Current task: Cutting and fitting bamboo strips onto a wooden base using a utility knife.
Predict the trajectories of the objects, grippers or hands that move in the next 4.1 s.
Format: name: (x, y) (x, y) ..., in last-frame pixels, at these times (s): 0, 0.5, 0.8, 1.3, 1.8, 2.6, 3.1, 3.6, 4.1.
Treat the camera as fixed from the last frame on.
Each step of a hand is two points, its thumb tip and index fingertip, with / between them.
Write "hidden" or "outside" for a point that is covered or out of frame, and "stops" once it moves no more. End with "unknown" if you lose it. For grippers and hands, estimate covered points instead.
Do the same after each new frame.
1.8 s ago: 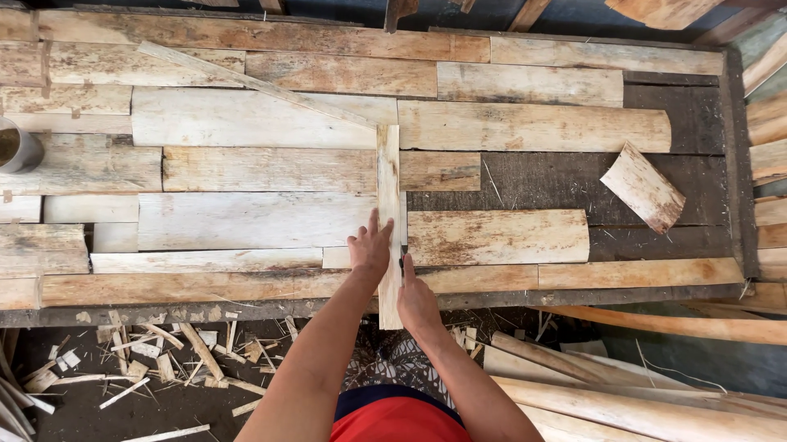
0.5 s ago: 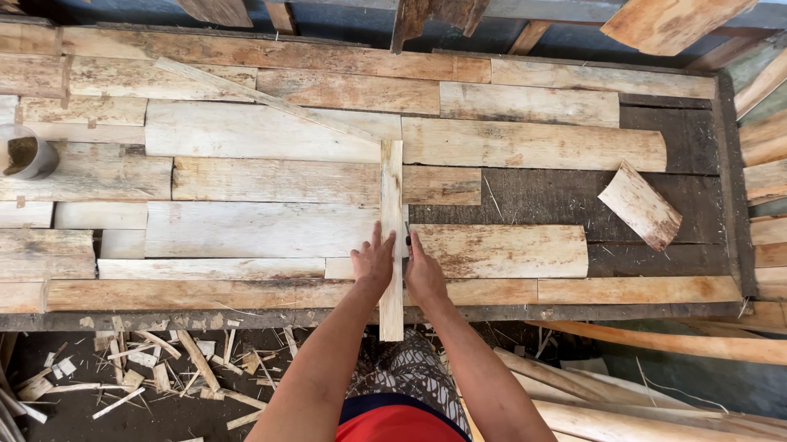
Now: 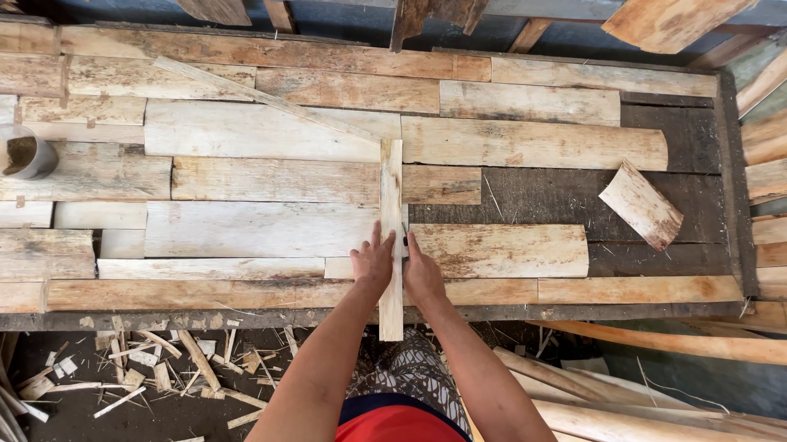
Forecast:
red utility knife: (406, 239) (404, 240) (404, 244) (403, 262) (405, 268) (447, 244) (435, 253) stops
left hand: (390, 260)/(392, 230) (384, 262)/(392, 229) (387, 257)/(391, 230) (386, 259)/(390, 230) (385, 261)/(391, 232) (390, 259)/(399, 233) (392, 265)/(412, 239) stops
right hand: (409, 262)/(414, 231) (407, 256)/(411, 229) (407, 264)/(410, 236) (404, 281)/(409, 251) (404, 301)/(410, 269) (450, 259)/(453, 230) (443, 275)/(441, 246) (443, 272)/(442, 243) (450, 268)/(441, 243)

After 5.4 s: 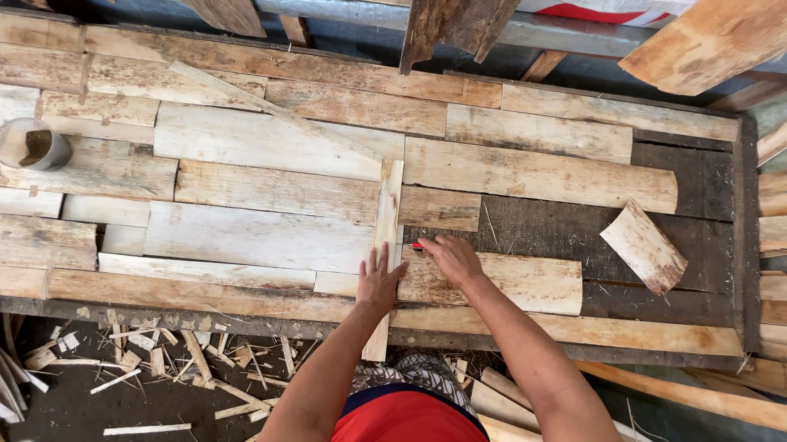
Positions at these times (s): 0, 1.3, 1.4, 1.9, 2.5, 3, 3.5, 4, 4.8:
red utility knife: (418, 246) (416, 244) (417, 244) (434, 242) (403, 262) (399, 263) (398, 262) (396, 270) (393, 288)
left hand: (385, 285)/(408, 262) (389, 280)/(406, 259) (388, 280)/(405, 259) (384, 284)/(406, 260) (387, 276)/(389, 250) stops
right hand: (437, 253)/(420, 241) (449, 251)/(421, 236) (449, 253)/(422, 236) (447, 248)/(436, 235) (406, 277)/(412, 251) (402, 279)/(409, 252) (403, 274)/(409, 251) (403, 289)/(405, 264) (396, 311)/(400, 283)

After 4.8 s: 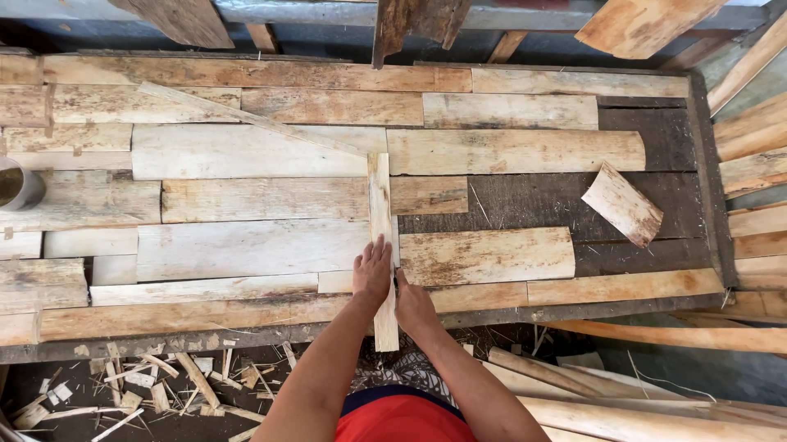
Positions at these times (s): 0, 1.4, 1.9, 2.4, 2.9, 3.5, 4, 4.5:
red utility knife: (396, 276) (397, 275) (402, 282) (420, 249) (426, 247) (447, 255) stops
wide brown-speckled bamboo slat: (487, 257) (487, 257) (487, 257) (490, 253) (505, 254) stops
left hand: (380, 270)/(387, 241) (387, 268)/(388, 240) (390, 271)/(390, 241) (397, 275)/(384, 236) (388, 264)/(377, 236) (385, 271)/(379, 241) stops
right hand: (403, 297)/(402, 270) (404, 291)/(405, 265) (405, 305)/(411, 280) (401, 271)/(429, 237) (418, 260)/(438, 234) (400, 261)/(406, 245) (394, 257)/(404, 250) (395, 251)/(401, 249)

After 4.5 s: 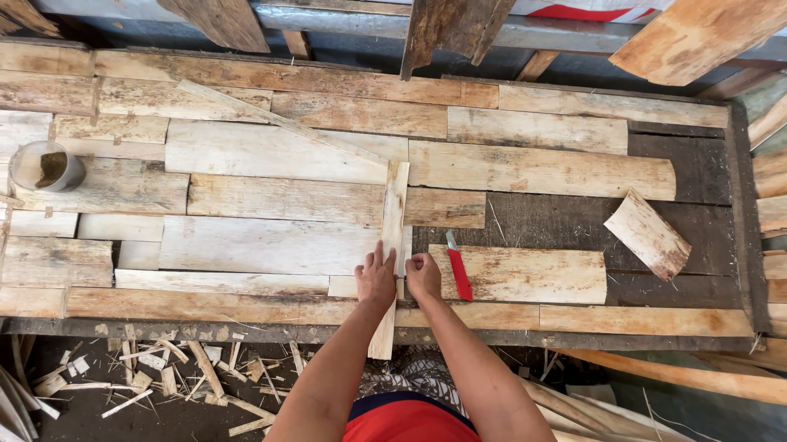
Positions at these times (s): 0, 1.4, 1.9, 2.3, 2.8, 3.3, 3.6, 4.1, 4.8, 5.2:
red utility knife: (459, 269) (459, 269) (459, 258) (457, 265) (455, 279) (440, 280) (438, 280) (436, 281) (474, 272) (474, 272)
wide brown-speckled bamboo slat: (518, 275) (518, 275) (518, 275) (518, 275) (518, 271) (502, 272) stops
small pale bamboo offcut: (407, 262) (422, 270) (406, 333) stops
left hand: (394, 278)/(391, 248) (395, 276)/(394, 247) (397, 275)/(395, 246) (397, 276)/(396, 246) (398, 273)/(396, 244) (399, 274)/(396, 244) (398, 273)/(397, 244) (410, 277)/(396, 243) stops
right hand: (407, 259)/(413, 258) (416, 279)/(418, 280) (452, 271)/(467, 257) (457, 280)/(465, 265) (458, 292)/(464, 276) (445, 298)/(449, 281) (445, 295)/(448, 278) (440, 296)/(446, 276) (480, 290)/(484, 266) (484, 288)/(485, 265)

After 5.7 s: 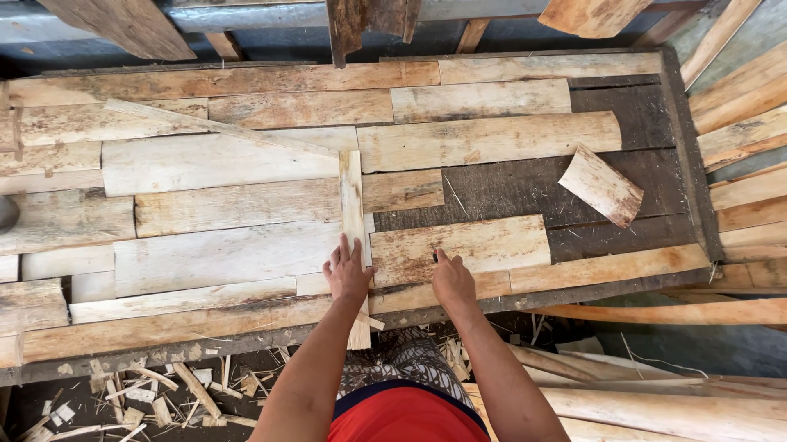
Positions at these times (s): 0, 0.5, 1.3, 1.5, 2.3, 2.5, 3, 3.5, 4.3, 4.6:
red utility knife: (435, 255) (433, 259) (436, 263) (425, 258) (410, 246) (412, 246) (413, 247) (410, 249) (399, 269) (367, 294)
narrow pale bamboo strip: (354, 248) (354, 248) (354, 248) (354, 248) (354, 248) (355, 249) (336, 241) (323, 240) stops
left hand: (374, 271)/(356, 239) (374, 272)/(355, 238) (372, 271)/(353, 238) (373, 271)/(354, 238) (368, 261)/(356, 240) (369, 260)/(355, 240) (347, 258)/(335, 234) (334, 272)/(318, 254) (329, 267)/(326, 267) (325, 269)/(323, 267)
right hand: (444, 265)/(444, 247) (436, 275)/(440, 253) (436, 280)/(445, 252) (427, 271)/(435, 259) (412, 259)/(417, 253) (414, 258)/(418, 251) (415, 260)/(418, 253) (411, 261)/(415, 253) (393, 275)/(400, 274) (359, 314)/(369, 305)

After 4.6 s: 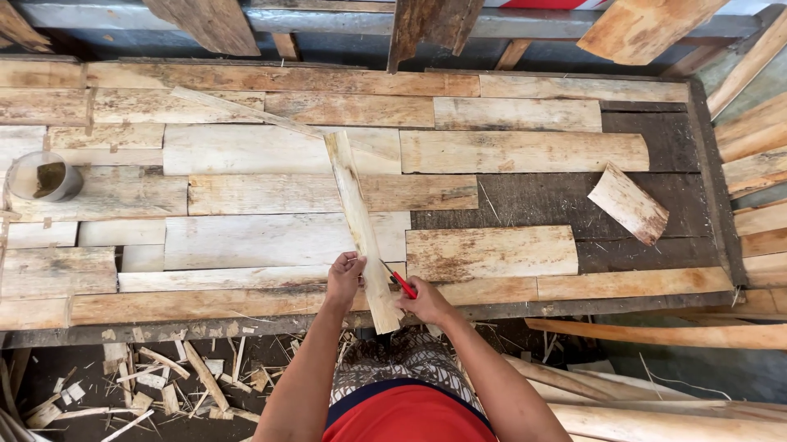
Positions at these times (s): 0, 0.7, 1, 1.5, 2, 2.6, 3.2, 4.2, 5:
red utility knife: (403, 285) (402, 291) (410, 298) (417, 273) (432, 264) (494, 219) stops
narrow pale bamboo strip: (362, 233) (352, 235) (340, 232) (382, 257) (423, 266) (488, 222) stops
left hand: (363, 258)/(361, 256) (357, 259)/(357, 259) (343, 255)/(344, 255) (362, 262)/(365, 259) (400, 266)/(402, 265) (437, 248)/(434, 238) (436, 258)/(429, 233) stops
right hand: (395, 303)/(404, 296) (391, 311)/(397, 301) (402, 310)/(408, 304) (406, 282)/(417, 276) (432, 282)/(434, 251) (492, 235)/(494, 210) stops

